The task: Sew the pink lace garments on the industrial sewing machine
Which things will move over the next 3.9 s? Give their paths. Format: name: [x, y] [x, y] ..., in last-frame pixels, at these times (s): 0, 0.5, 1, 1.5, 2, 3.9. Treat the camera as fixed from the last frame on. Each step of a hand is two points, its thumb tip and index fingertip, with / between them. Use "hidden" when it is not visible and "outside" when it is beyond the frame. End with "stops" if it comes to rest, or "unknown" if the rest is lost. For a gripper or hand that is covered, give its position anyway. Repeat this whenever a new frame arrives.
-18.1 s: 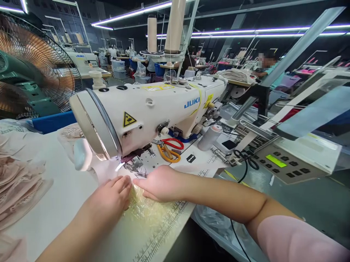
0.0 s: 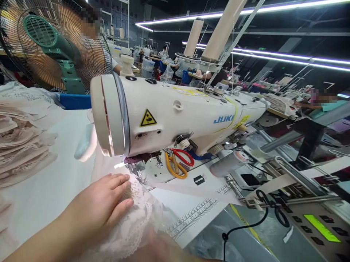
pink lace garment: [133, 217] [130, 209] [126, 201] [108, 210] [102, 206] hidden
left hand: [129, 200]/[131, 186] [126, 197]/[130, 179] [123, 185]/[124, 173] [100, 192]/[124, 184] [110, 199]/[125, 201] unknown
right hand: [148, 235]/[117, 234] [141, 226]/[108, 235] [130, 216]/[115, 215] [142, 220]/[141, 200] [139, 204]/[139, 201] [141, 211]/[139, 214]

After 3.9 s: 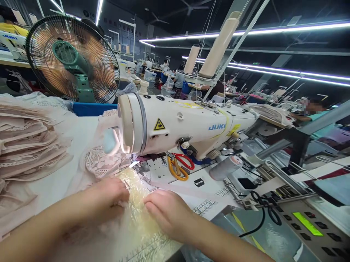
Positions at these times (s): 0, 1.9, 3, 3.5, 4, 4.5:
pink lace garment: hidden [119, 198] [124, 199] [125, 194] [128, 198] [130, 183]
right hand: [149, 204]/[147, 208] [141, 192]/[139, 191] [151, 196]/[144, 187] [152, 195]/[142, 184] [151, 199]/[147, 195] [162, 219]/[163, 217]

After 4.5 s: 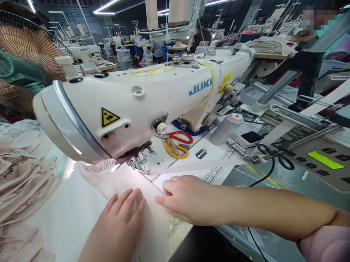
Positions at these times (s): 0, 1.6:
pink lace garment: [126, 186] [116, 171]
left hand: [136, 219]/[144, 203] [127, 188]/[133, 181]
right hand: [168, 210]/[169, 206] [144, 192]/[136, 175]

